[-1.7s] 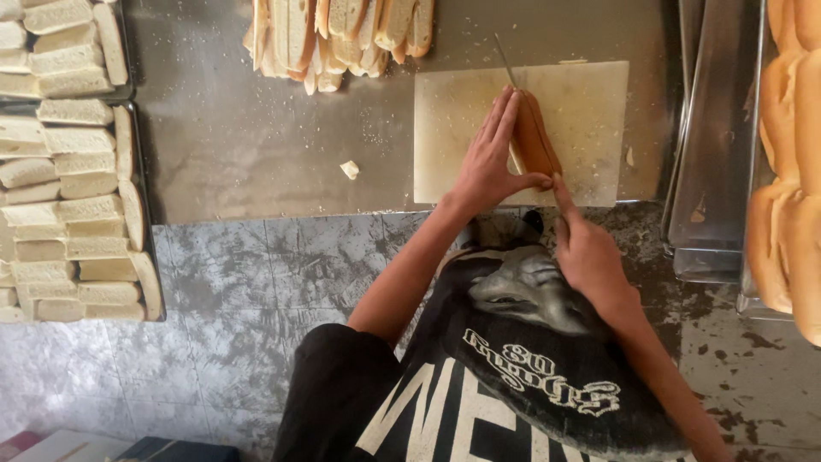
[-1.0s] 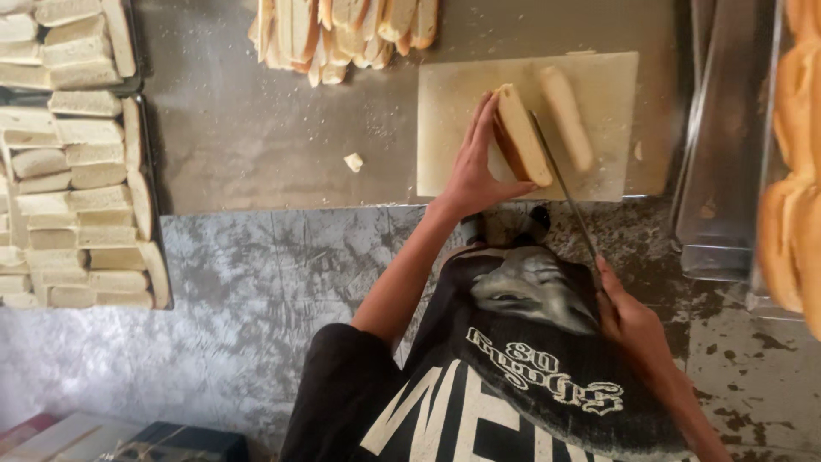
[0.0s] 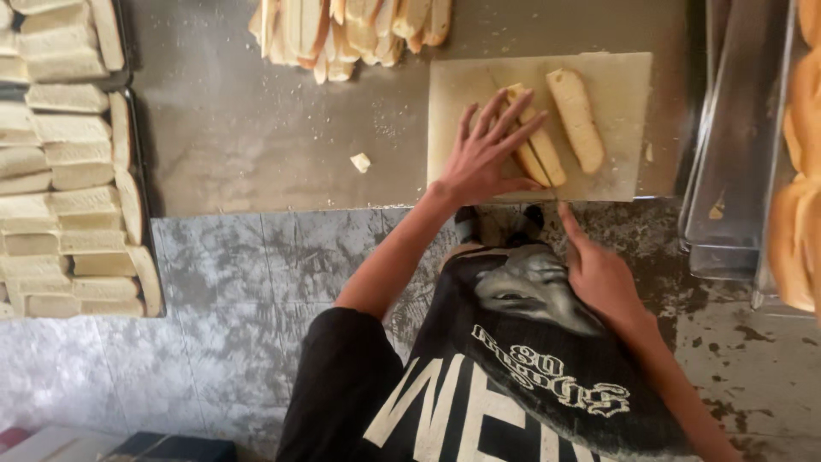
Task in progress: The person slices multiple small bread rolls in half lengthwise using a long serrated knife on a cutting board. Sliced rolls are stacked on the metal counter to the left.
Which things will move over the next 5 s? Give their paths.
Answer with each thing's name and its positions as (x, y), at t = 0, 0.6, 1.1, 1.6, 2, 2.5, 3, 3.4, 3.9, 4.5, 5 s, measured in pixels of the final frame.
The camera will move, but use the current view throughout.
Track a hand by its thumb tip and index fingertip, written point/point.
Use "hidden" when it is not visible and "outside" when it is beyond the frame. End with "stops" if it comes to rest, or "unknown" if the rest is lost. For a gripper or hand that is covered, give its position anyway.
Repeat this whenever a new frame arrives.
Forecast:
long serrated knife: (540, 162) (680, 169) (691, 149) (814, 204) outside outside outside (624, 173) (580, 130) (591, 209) (576, 191)
bread roll: (536, 141) (570, 120) outside (408, 12) (408, 12) (408, 12) hidden hidden hidden hidden hidden
bread roll: (795, 246) (795, 246) (795, 246) (795, 246) (751, 322) outside (527, 222) (452, 209) (486, 203) stops
bread roll: hidden hidden hidden outside outside outside (573, 195) (486, 189) (472, 174) (502, 162) (500, 165)
bread roll: hidden hidden hidden outside outside outside (663, 198) (533, 184) (524, 154) (566, 177) (562, 177)
bread roll: hidden hidden hidden outside outside outside (738, 188) (576, 170) (572, 151) (664, 80) (664, 80)
bread roll: hidden hidden hidden outside outside outside (818, 174) (621, 151) (715, 59) stops
left hand: (540, 198)/(548, 117) (557, 134)/(557, 88) (396, 6)/outside (690, 321)/(778, 269) (698, 339)/outside outside (517, 239)/(530, 217) (487, 208)/(426, 165) (580, 203)/(557, 132) (573, 217)/(557, 135) (565, 223)/(548, 136)
right hand: (570, 253)/(568, 207) (646, 269)/(679, 248) (647, 269)/(679, 229) outside outside outside (744, 203)/(748, 179) (626, 279)/(645, 240) (600, 248)/(607, 196) (606, 314)/(615, 270) (599, 293)/(606, 249)

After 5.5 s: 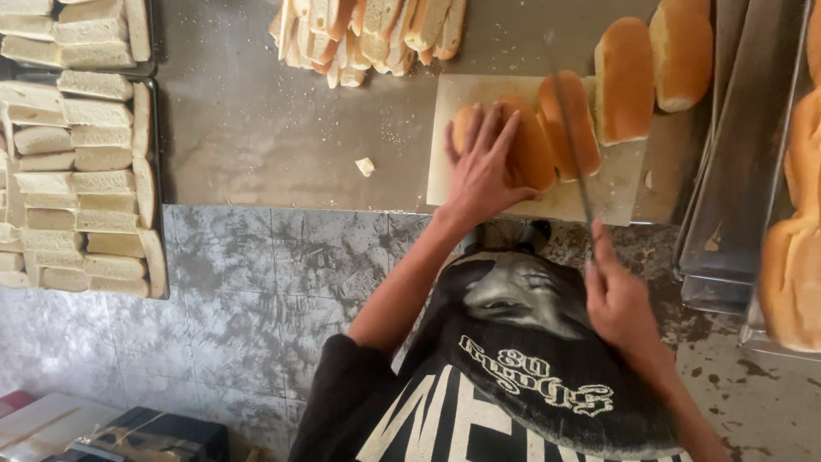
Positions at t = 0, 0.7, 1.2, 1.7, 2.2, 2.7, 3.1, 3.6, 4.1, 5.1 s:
long serrated knife: (573, 148) (552, 135) (509, 125) (548, 140) (529, 167) (521, 155) (528, 171) (543, 206) (492, 152) (613, 143)
bread roll: (472, 141) (486, 157) (473, 157) (488, 154) (492, 146) (501, 146) (501, 147) (487, 154) (491, 159) (483, 159)
bread roll: (526, 144) (532, 136) (532, 136) (555, 109) (543, 116) stops
bread roll: (570, 126) (563, 99) stops
left hand: (536, 199)/(515, 111) (507, 160)/(481, 103) (514, 160)/(481, 103) (497, 163)/(532, 147) (514, 186)/(485, 103) (521, 188)/(483, 109) (524, 193)/(482, 108) (508, 202)/(466, 118) (511, 207)/(465, 119) (455, 171)/(497, 138)
right hand: (590, 265)/(601, 218) (576, 259)/(582, 220) (536, 232)/(538, 192) (579, 241)/(585, 199) (564, 277)/(565, 230) (554, 253)/(554, 205) (557, 268)/(557, 221) (583, 313)/(584, 268) (534, 257)/(530, 207) (611, 239)/(632, 207)

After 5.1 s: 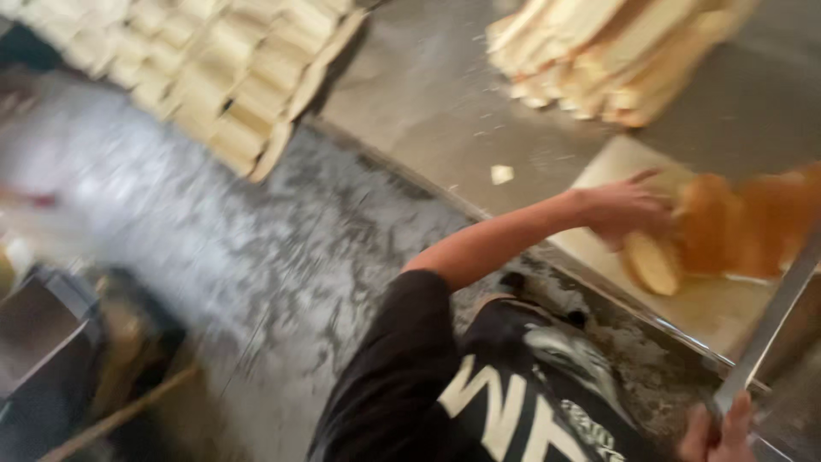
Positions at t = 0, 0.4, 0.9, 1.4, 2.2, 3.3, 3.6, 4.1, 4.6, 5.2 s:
long serrated knife: (776, 314) outside outside (718, 307) (711, 240) (687, 246) (672, 335) outside outside outside
bread roll: (648, 250) (658, 53) (657, 60) hidden hidden hidden hidden hidden hidden hidden
bread roll: (706, 225) (706, 225) (767, 257) (715, 251) (723, 250) (706, 253) (695, 248) (737, 100) (690, 55) hidden
bread roll: (763, 228) (763, 228) (763, 228) (763, 228) (763, 228) (763, 228) (763, 228) (763, 228) (763, 228) (814, 232)
left hand: (611, 244)/(673, 241) (688, 87)/(701, 21) (763, 258)/(742, 203) (695, 269)/(700, 203) (703, 299)/(727, 204) (680, 300)/(730, 235) (655, 268)/(709, 229) (681, 141)/(693, 90) unknown
right hand: (716, 393)/(756, 380) (768, 443)/outside (755, 432)/(815, 414) (693, 429)/(728, 391) (686, 348)/(713, 313) (672, 351)/(692, 316) (668, 438)/(690, 401) (770, 421)/(819, 415) (766, 434)/(816, 416) (768, 433)/outside

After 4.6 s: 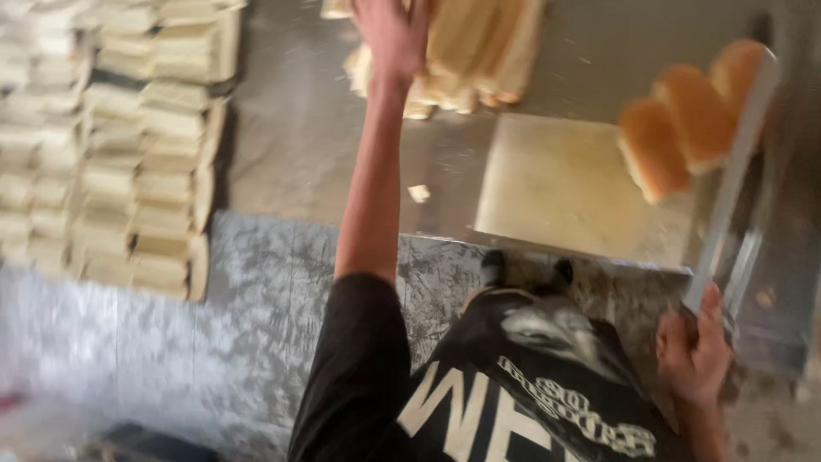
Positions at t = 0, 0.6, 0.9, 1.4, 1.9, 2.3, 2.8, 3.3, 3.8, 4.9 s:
long serrated knife: (731, 186) (709, 186) (653, 184) (605, 202) (599, 192) (605, 234) (607, 219) (581, 197) (591, 232) (732, 197)
bread roll: (653, 149) (595, 143) (571, 187) (595, 188) (592, 180) (594, 183) (592, 182) (587, 186) (585, 184) (499, 30)
right hand: (678, 317)/(705, 281) (682, 314)/(716, 275) (652, 320)/(674, 274) (618, 314)/(631, 267) (607, 292)/(617, 246) (620, 343)/(631, 302) (624, 341)/(638, 298) (601, 305)/(608, 256) (617, 345)/(623, 301) (677, 322)/(714, 291)

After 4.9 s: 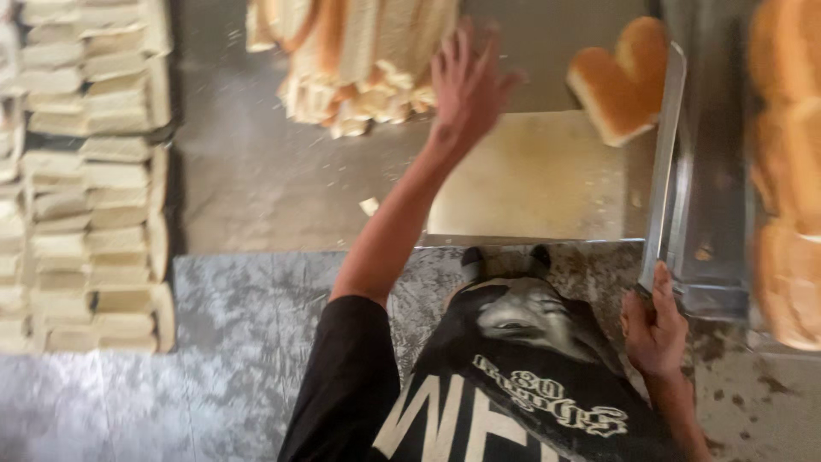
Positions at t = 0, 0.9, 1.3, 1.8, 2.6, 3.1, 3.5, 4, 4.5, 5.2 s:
long serrated knife: (665, 167) (567, 195) (532, 134) (547, 173) (556, 206) (530, 189) (554, 223) (673, 177) (672, 152) (742, 165)
bread roll: (608, 96) (534, 167) (535, 165) (535, 173) (521, 171) (523, 175) (532, 178) (588, 158) (369, 35) (396, 12)
bread roll: (644, 62) (644, 62) (644, 62) (644, 62) (644, 62) (644, 62) (644, 62) (644, 62) (644, 62) (674, 53)
left hand: (521, 74)/(491, 32) (537, 194)/(509, 126) (546, 204)/(519, 124) (549, 206)/(515, 127) (529, 221)/(496, 137) (533, 218)/(517, 134) (531, 224)/(538, 148) (551, 177)/(570, 125) (412, 29)/outside (667, 54)/(622, 27)
right hand: (634, 297)/(662, 262) (598, 321)/(606, 273) (562, 245)/(565, 195) (573, 273)/(576, 227) (595, 325)/(598, 279) (568, 288)/(563, 239) (584, 304)/(580, 260) (635, 301)/(660, 273) (650, 283)/(672, 245) (683, 302)/(721, 266)

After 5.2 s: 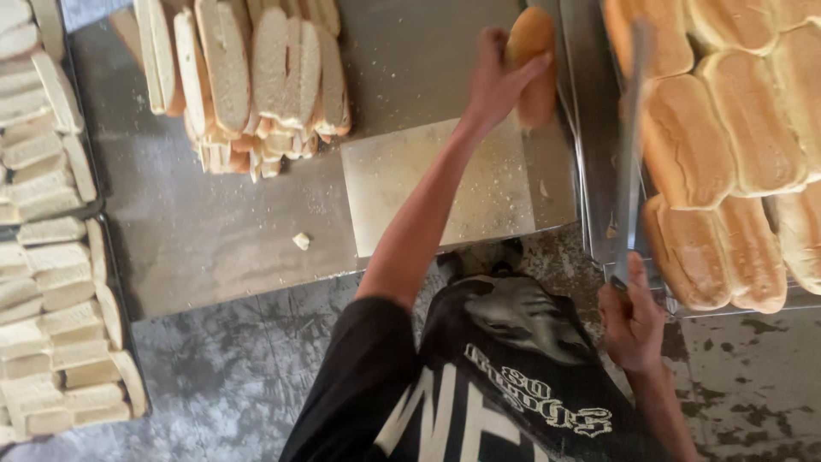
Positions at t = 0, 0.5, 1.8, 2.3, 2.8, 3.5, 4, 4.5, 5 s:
long serrated knife: (631, 154) (491, 198) (472, 182) (448, 193) (472, 208) (561, 224) (585, 230) (587, 160) hidden
bread roll: (532, 67) (444, 184) (439, 184) (417, 198) (432, 198) (450, 187) (106, 188) (142, 136) (157, 191)
left hand: (545, 60)/(504, 38) (467, 204)/(423, 146) (479, 218)/(432, 138) (455, 229)/(401, 158) (475, 234)/(447, 162) (450, 206)/(467, 157) (197, 168)/(127, 156) (172, 138)/(142, 138) (569, 259)/(613, 178)
right hand: (607, 292)/(632, 253) (538, 311)/(536, 264) (513, 272)/(509, 231) (507, 293)/(499, 248) (518, 294)/(506, 247) (582, 320)/(589, 287) (577, 269)/(596, 230) (566, 272)/(582, 242) unknown

